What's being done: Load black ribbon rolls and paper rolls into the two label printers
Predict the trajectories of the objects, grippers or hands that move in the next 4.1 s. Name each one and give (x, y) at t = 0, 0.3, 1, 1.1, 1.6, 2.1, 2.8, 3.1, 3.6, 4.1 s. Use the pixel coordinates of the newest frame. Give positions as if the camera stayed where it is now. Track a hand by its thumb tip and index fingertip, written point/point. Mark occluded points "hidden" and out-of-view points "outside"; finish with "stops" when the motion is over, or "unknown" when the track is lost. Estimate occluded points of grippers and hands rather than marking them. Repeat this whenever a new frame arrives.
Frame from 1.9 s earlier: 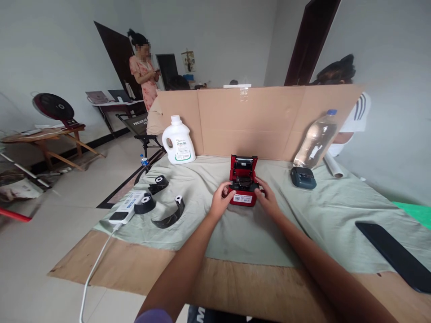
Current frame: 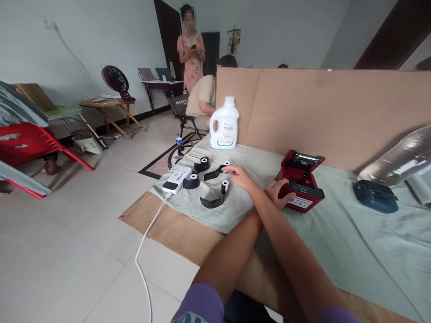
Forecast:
black ribbon roll with white core: (224, 188) (228, 190) (222, 190) (218, 192) (281, 173) (296, 186) (303, 188) hidden hidden hidden
left hand: (295, 193)/(289, 181) (297, 197)/(290, 183) (297, 197)/(289, 182) (297, 198)/(289, 183) (284, 190)/(281, 179) (288, 198)/(300, 193) (287, 199)/(302, 191) (288, 198)/(304, 192) (296, 191)/(294, 177) (282, 182)/(280, 172)
right hand: (228, 173)/(220, 169) (230, 184)/(219, 183) (223, 196)/(217, 194) (222, 198)/(218, 194) (296, 173)/(281, 169) (299, 182)/(291, 177) (327, 161)/(320, 163) (315, 182)/(314, 170) (315, 185)/(314, 170) (318, 185)/(314, 173)

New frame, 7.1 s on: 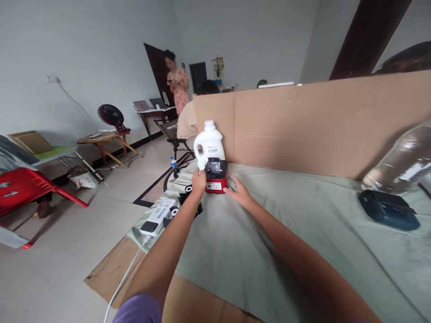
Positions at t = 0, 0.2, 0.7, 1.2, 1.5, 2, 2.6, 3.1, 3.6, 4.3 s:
small dark blue label printer: (389, 210) (389, 210) (388, 207) (362, 206) (306, 216) (300, 220) (301, 221) (299, 222) (299, 223) (296, 223)
left hand: (205, 172)/(205, 168) (234, 201)/(235, 189) (260, 240)/(255, 221) (223, 252)/(217, 231) (223, 256)/(216, 234) (269, 228)/(267, 217) (285, 214)/(288, 206) (285, 215)/(285, 206) (285, 215)/(279, 201) (279, 215)/(288, 214)
right hand: (225, 190)/(231, 174) (280, 215)/(279, 202) (370, 213)/(408, 215) (349, 214)/(382, 210) (297, 223)/(321, 217) (289, 231)/(315, 216) (291, 232)/(318, 213) (289, 233)/(312, 216) (288, 234)/(319, 215) (285, 238)/(315, 216)

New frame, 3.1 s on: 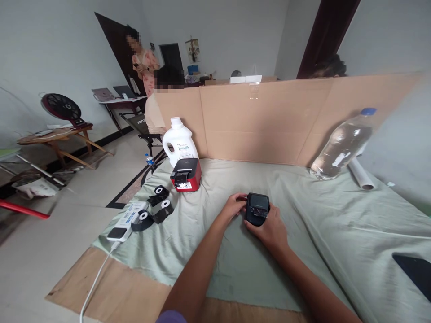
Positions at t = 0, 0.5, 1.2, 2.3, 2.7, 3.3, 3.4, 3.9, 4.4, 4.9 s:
thin black ribbon roll: hidden hidden hidden hidden hidden hidden hidden (241, 196) (176, 218) (176, 220)
left hand: (246, 204)/(248, 196) (246, 204)/(244, 192) (241, 205)/(249, 203) (252, 206)/(255, 201) (245, 204)/(246, 201) (249, 207)/(253, 201) (250, 207)/(254, 203) (236, 200)/(235, 191) (180, 222)/(175, 219) (167, 205)/(166, 196)

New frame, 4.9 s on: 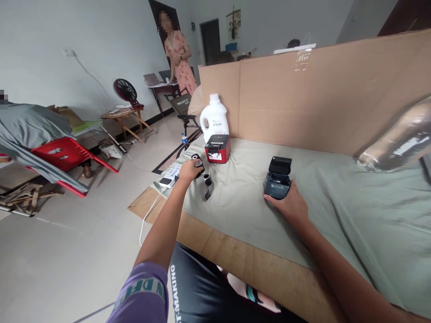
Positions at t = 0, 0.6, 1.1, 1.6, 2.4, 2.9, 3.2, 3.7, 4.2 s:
small dark blue label printer: (277, 180) (288, 184) (288, 184) (288, 184) (285, 180) (284, 180) (283, 183) (277, 185) (280, 189)
black ribbon roll with white core: (198, 168) (270, 178) (279, 173) (279, 181) (279, 181) (280, 180) hidden hidden hidden
left hand: (202, 168)/(201, 162) (273, 178)/(268, 166) (275, 185)/(263, 173) (276, 191)/(269, 181) (276, 204)/(277, 189) (274, 200)/(279, 192) (275, 198)/(281, 193) (278, 203)/(284, 198) (274, 203)/(273, 179)
right hand: (267, 195)/(290, 180) (280, 155)/(270, 159) (278, 168)/(275, 171) (281, 169)/(278, 172) (282, 171)/(281, 171) (285, 171)/(290, 161) (287, 178)/(286, 173) (282, 182)/(283, 175) (295, 181)/(290, 180)

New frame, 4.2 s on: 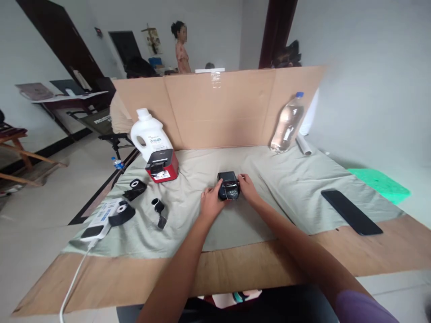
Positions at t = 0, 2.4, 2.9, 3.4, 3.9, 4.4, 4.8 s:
red and black label printer: (162, 166) (184, 161) (228, 177) stops
small dark blue label printer: (228, 186) (276, 159) stops
left hand: (228, 199)/(222, 179) (172, 166)/(172, 159) (216, 186)/(213, 175) (214, 183)/(216, 180) (253, 235)/(249, 232) (287, 291)/(286, 285) (289, 290)/(283, 285)
right hand: (238, 175)/(235, 175) (183, 177)/(194, 155) (229, 194)/(242, 169) (230, 192)/(242, 168) (240, 172)/(234, 169) (234, 172)/(239, 171) (237, 172)/(239, 175)

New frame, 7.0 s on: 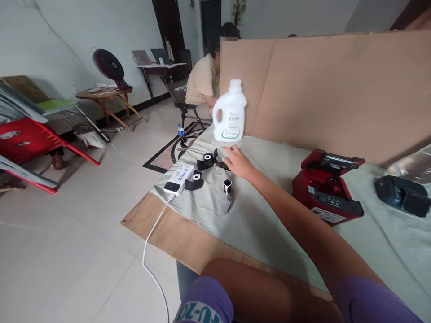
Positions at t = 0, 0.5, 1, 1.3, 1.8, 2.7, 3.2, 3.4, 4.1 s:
red and black label printer: (327, 190) (327, 190) (327, 190) (327, 190) (329, 192) (325, 195) (322, 194) (315, 194) (318, 195)
thin black ribbon roll: (228, 187) (228, 187) (335, 177) (327, 183) hidden hidden hidden hidden hidden
right hand: (223, 159)/(221, 152) (230, 189)/(224, 186) (339, 181)/(320, 167) (331, 189)/(323, 191) (371, 166)/(353, 171) (358, 196)/(357, 179) (355, 195)/(346, 176) (353, 196)/(342, 177) (362, 193)/(347, 179)

